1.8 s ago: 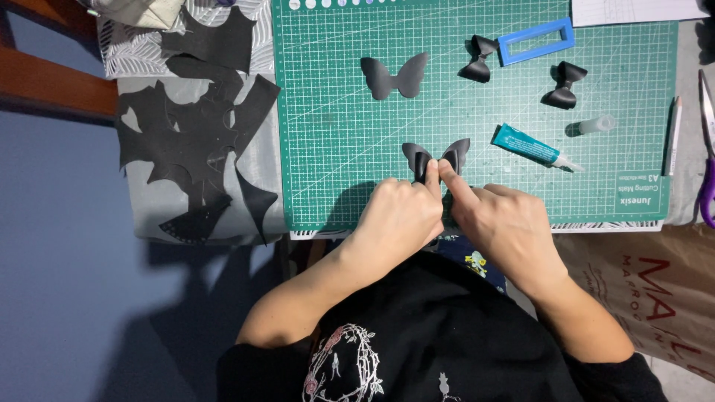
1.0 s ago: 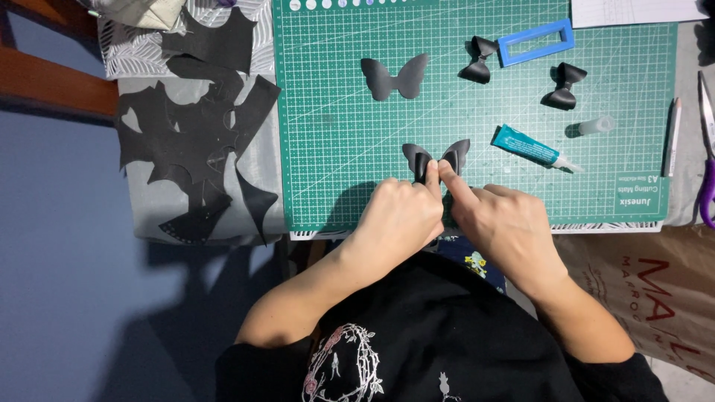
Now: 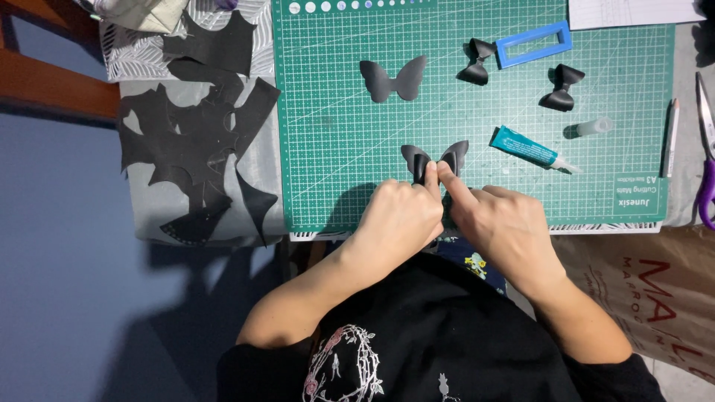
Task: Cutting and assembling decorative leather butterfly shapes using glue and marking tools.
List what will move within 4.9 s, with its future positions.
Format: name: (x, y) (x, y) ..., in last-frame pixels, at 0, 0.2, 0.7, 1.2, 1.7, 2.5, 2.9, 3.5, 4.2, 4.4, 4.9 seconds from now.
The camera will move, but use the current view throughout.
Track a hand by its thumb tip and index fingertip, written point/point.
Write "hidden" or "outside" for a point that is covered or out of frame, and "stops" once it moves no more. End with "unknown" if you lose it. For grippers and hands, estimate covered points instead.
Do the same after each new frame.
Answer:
black leather butterfly with bow: (436, 162) (435, 162) (434, 162) (439, 165) (438, 174) outside (708, 107) hidden hidden hidden hidden
flat black leather butterfly cutout: (393, 84) (393, 84) (393, 84) (393, 84) (393, 84) (406, 125) (419, 163) (433, 185) stops
teal glue tube: (532, 150) (532, 150) (532, 150) (532, 150) (532, 150) (532, 150) (532, 155) (551, 168) (480, 174) (478, 172) (470, 170)
left hand: (429, 205)/(428, 161) (430, 204)/(429, 161) (409, 201)/(424, 163) (397, 187)/(388, 184) (388, 172)/(371, 151) (430, 187)/(404, 121) (417, 222)/(392, 167) (459, 255)/(444, 198) (471, 253)/(445, 193) stops
right hand: (461, 200)/(447, 160) (459, 200)/(446, 160) (464, 186)/(454, 165) (460, 181)/(461, 149) (457, 187)/(455, 155) outside (539, 163)/(541, 132) (553, 169)/(560, 157) (510, 171)/(518, 172) (506, 171)/(517, 170) (495, 166)/(509, 170)

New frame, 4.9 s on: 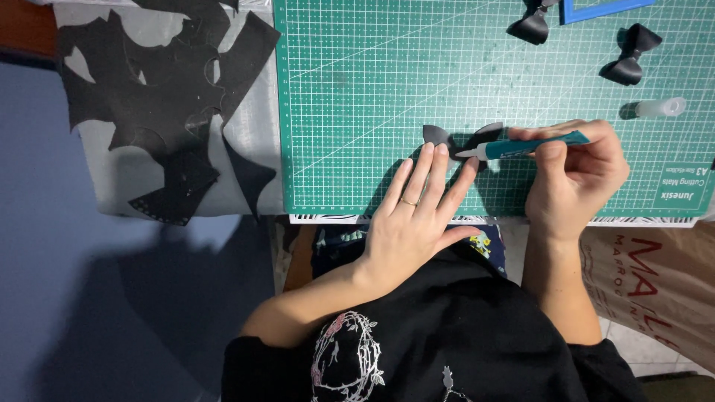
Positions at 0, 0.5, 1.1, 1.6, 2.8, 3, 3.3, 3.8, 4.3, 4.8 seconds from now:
black leather bow: (535, 16) (535, 16) (535, 16) (535, 16) (532, 18) (547, 83) (491, 138) (491, 151) (467, 151) (459, 149)
teal glue tube: (525, 145) (524, 147) (525, 147) (533, 147) (614, 133) (623, 145) stops
left hand: (485, 228)/(473, 161) (483, 228)/(473, 161) (482, 228)/(473, 161) (478, 231)/(479, 164) (517, 40)/outside (513, 86)/(527, 79) (493, 151)/(503, 153) (445, 152)/(459, 112) (452, 159)/(450, 151) (446, 142)/(433, 158)
right hand: (545, 136)/(558, 142) (542, 142)/(558, 144) (545, 143)/(560, 146) (554, 143)/(571, 146) (564, 110)/(586, 80) (573, 115)/(565, 81) (505, 150)/(516, 122) (505, 159)/(530, 123) (486, 159)/(507, 125) (476, 152)/(502, 104)

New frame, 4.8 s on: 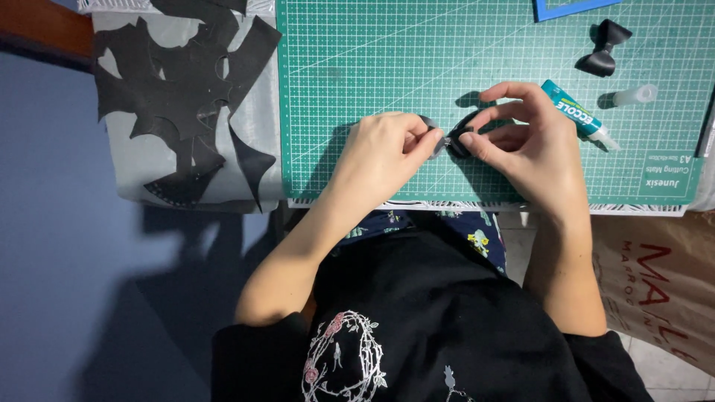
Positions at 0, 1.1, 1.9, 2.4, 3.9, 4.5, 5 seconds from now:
left hand: (436, 134)/(425, 150) (430, 137)/(415, 138) (435, 183)/(443, 139) (436, 187)/(444, 138) (445, 184)/(449, 138) (451, 185)/(451, 137) (450, 188)/(451, 138)
right hand: (465, 144)/(486, 98) (462, 147)/(480, 111) (477, 169)/(458, 139) (471, 177)/(463, 147) (481, 175)/(470, 140) (501, 160)/(497, 128) (592, 139)/(612, 94)

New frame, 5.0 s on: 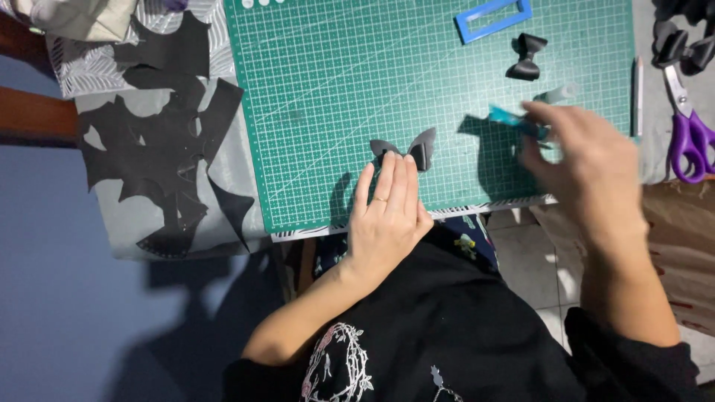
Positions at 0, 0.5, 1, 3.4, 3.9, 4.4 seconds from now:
teal glue tube: (523, 124) (616, 67) (518, 145) hidden hidden hidden
left hand: (419, 202)/(408, 157) (429, 204)/(409, 157) (450, 210)/(407, 159) (437, 196)/(409, 154) stops
right hand: (537, 139)/(538, 99) (606, 76)/(626, 44) (481, 175)/(483, 143) unknown

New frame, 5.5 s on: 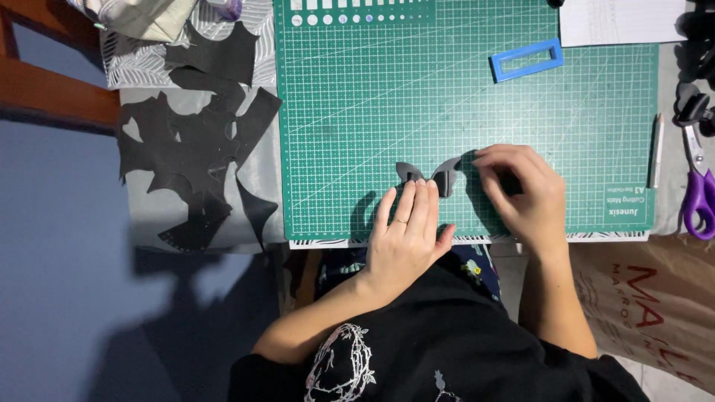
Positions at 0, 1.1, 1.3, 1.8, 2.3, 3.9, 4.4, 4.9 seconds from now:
left hand: (454, 223)/(433, 183) (457, 222)/(435, 183) (457, 221)/(435, 184) (458, 220)/(435, 184) (459, 224)/(436, 182) (402, 218)/(404, 192) (388, 214)/(375, 220) (266, 205)/(245, 213)
right hand: (482, 168)/(479, 167) (478, 171)/(475, 172) (478, 170)/(475, 171) (477, 171)/(475, 169) (475, 172)/(476, 155) outside/(714, 110) (671, 115)/(663, 119) (532, 168)/(538, 165)

